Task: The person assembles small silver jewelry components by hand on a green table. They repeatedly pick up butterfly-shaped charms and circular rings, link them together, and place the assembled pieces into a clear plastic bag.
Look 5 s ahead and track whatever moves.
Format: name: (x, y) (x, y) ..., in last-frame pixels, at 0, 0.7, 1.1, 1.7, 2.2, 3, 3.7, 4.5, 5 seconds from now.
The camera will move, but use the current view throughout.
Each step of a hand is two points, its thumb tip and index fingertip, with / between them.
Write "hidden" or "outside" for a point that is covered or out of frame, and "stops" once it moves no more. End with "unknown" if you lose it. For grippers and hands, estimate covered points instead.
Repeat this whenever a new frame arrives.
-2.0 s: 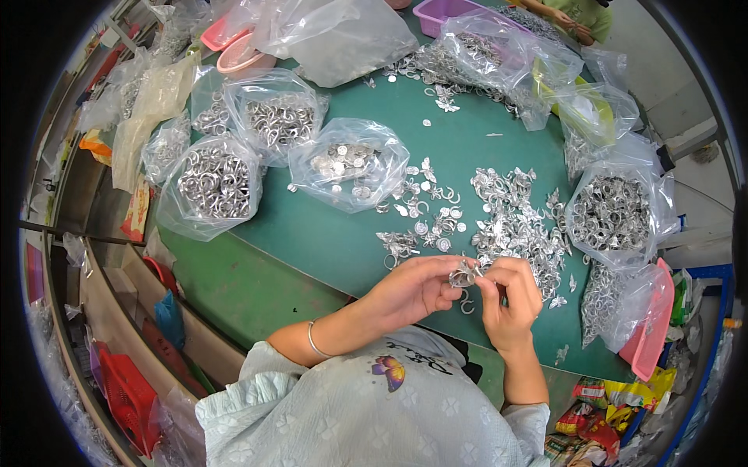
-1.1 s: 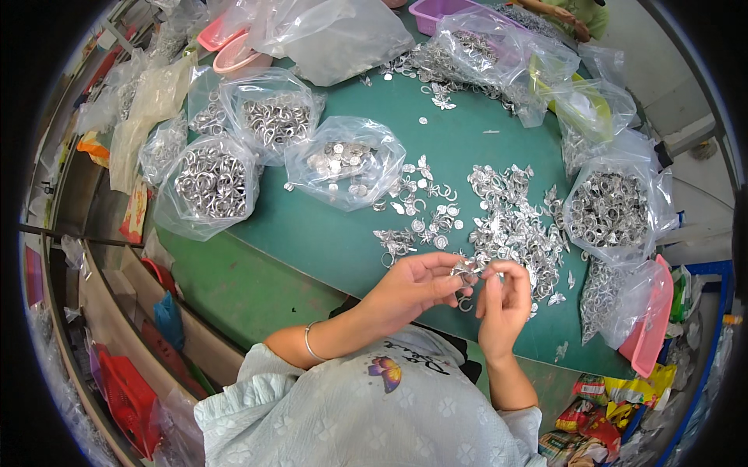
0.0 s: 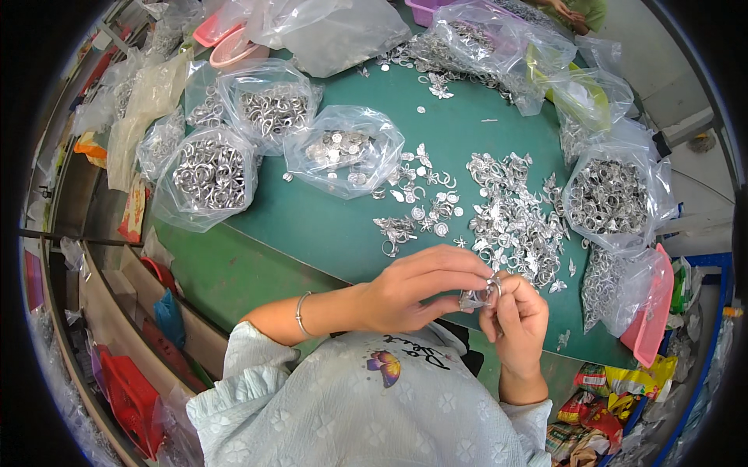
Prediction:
tangled silver ring cluster: (479, 295) (512, 293) hidden hidden hidden hidden hidden hidden hidden
handful of silver rings: hidden hidden (406, 325) (369, 277) (396, 279) hidden hidden (372, 260) (377, 263)
left hand: (464, 303)/(482, 283) (445, 268)/(444, 221) (431, 300)/(421, 335) (395, 261)/(401, 260) (406, 254)/(425, 262) (394, 246)/(393, 223) (406, 236)/(417, 225) (366, 229)/(387, 236) (392, 232)/(400, 235)
right hand: (495, 291)/(493, 310) (520, 273)/(513, 274) (442, 252)/(442, 224) (450, 242)/(450, 221) (431, 266)/(421, 252) (442, 233)/(446, 222) (444, 162)/(433, 167) (391, 214)/(393, 207) (494, 110)/(477, 92)

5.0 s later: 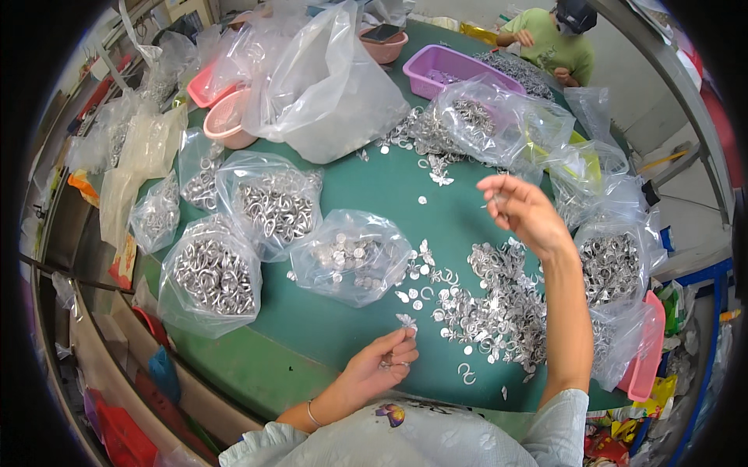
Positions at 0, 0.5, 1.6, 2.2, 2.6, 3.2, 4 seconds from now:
handful of silver rings: (386, 362) (396, 350) (391, 352) (402, 357) (408, 364) (406, 368) (457, 341)
silver butterfly ring: hidden hidden hidden hidden hidden (524, 289) (491, 347)
left hand: (399, 332)/(406, 336) (401, 324)/(405, 332) (402, 328)/(412, 340) (414, 332)/(424, 344) (420, 340)/(432, 353) (421, 344)/(435, 348) (477, 343)/(480, 335)
right hand: (497, 210)/(482, 191) (504, 317)/(490, 308) (526, 190)/(527, 188) (489, 302)/(507, 270) (483, 325)/(491, 298) (527, 296)/(528, 294) (503, 342)/(497, 334)

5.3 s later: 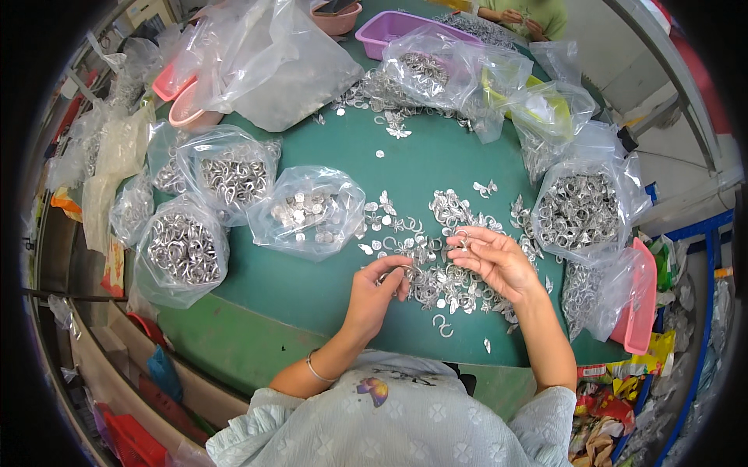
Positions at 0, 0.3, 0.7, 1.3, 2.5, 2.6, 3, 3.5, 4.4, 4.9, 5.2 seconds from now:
handful of silver rings: (385, 278) (380, 273) (381, 272) (394, 296) (402, 299) (403, 298) (401, 293) (401, 298) (403, 304) (400, 304) (399, 278)
linked silver rings with butterfly charm: hidden hidden hidden (425, 277) (445, 296) (446, 296) (442, 295) (441, 300) (441, 311) (437, 312) hidden
left hand: (403, 272)/(410, 264) (399, 267)/(406, 260) (399, 268)/(406, 261) (402, 270)/(413, 257) (429, 301)/(433, 292) (428, 298)/(432, 290) (425, 292)/(431, 292) (424, 292)/(429, 300) (425, 305)/(426, 313) (424, 303)/(420, 314) (424, 277)/(422, 278)
right hand: (474, 241)/(458, 232) (474, 236)/(456, 233) (498, 48)/(483, 46) (436, 290)/(432, 267) (463, 280)/(449, 299) (462, 283)/(449, 301) (464, 286)/(443, 287) (449, 304)/(446, 289) (440, 316)/(446, 301) (441, 327)/(447, 311) (511, 280)/(523, 265)

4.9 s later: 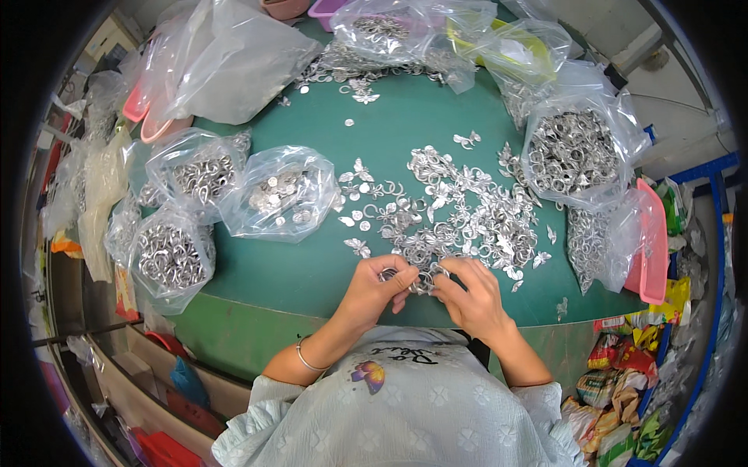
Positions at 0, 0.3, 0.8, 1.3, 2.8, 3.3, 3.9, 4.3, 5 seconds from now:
handful of silver rings: (387, 274) (384, 246) (376, 257) (400, 257) (407, 273) (393, 258) (375, 241) (374, 248) (409, 280)
tangled silver ring cluster: hidden hidden (512, 237) (445, 249) (447, 256) (452, 282) (409, 227) hidden hidden
silver open ring: hidden hidden hidden hidden hidden hidden hidden (515, 237) (544, 249)
left hand: (412, 269)/(410, 282) (409, 242)/(407, 243) (399, 232)/(399, 229) (421, 244)/(427, 254) (430, 265)/(430, 254) (435, 287)/(432, 282) (402, 235)/(402, 226) (396, 238)/(398, 215) (432, 275)/(442, 267)
right hand: (435, 293)/(438, 276) (508, 233)/(518, 216) (517, 238)/(505, 220) (464, 262)/(471, 226) (473, 252)/(451, 254) (463, 269)/(445, 275) (500, 240)/(501, 229) (517, 242)/(506, 227) (568, 237)/(557, 222)

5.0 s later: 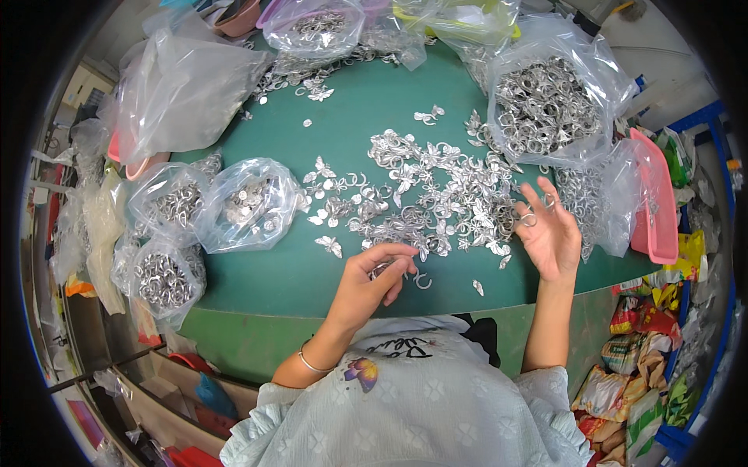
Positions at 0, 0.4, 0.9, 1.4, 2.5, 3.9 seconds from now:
handful of silver rings: (381, 270) (403, 261) (397, 261) (400, 265) (401, 263) (424, 278)
left hand: (404, 262)/(415, 251) (423, 255)/(430, 241) (418, 254)/(425, 240) (420, 259)/(427, 244) (424, 260)/(432, 251) (424, 254)/(448, 254)
right hand: (553, 201)/(538, 186) (492, 219)/(508, 206) (504, 189)/(510, 190) (520, 195)/(523, 192) (517, 195)/(525, 198) (481, 198)/(483, 186)

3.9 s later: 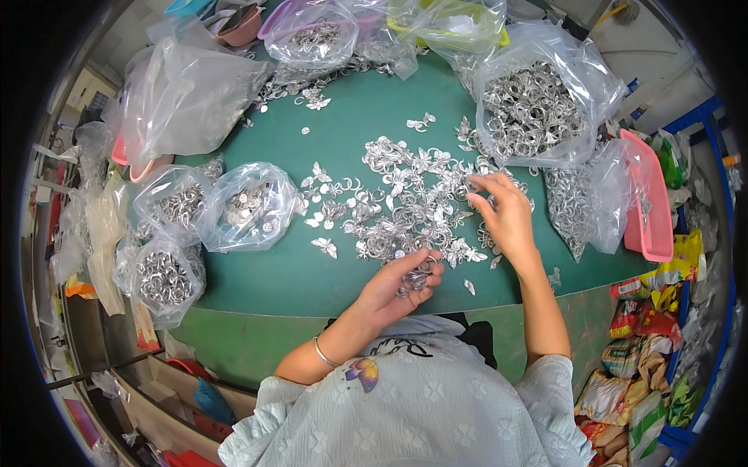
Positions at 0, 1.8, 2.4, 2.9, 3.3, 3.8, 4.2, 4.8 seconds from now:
handful of silver rings: (416, 278) (392, 299) (384, 287) (391, 268) (392, 280) (379, 287) (369, 297) (357, 302)
left hand: (415, 255)/(439, 254) (399, 263)/(418, 277) (389, 257)/(405, 251) (386, 231)/(411, 239) (387, 246)/(412, 253) (371, 253)/(395, 251) (366, 261)/(377, 276) (359, 275)/(370, 267)
right hand: (471, 200)/(473, 189) (408, 210)/(405, 198) (423, 193)/(425, 204) (405, 236)/(406, 239) (395, 186)/(397, 177) (377, 214)/(373, 207) (375, 177)/(382, 175) (417, 213)/(425, 196)

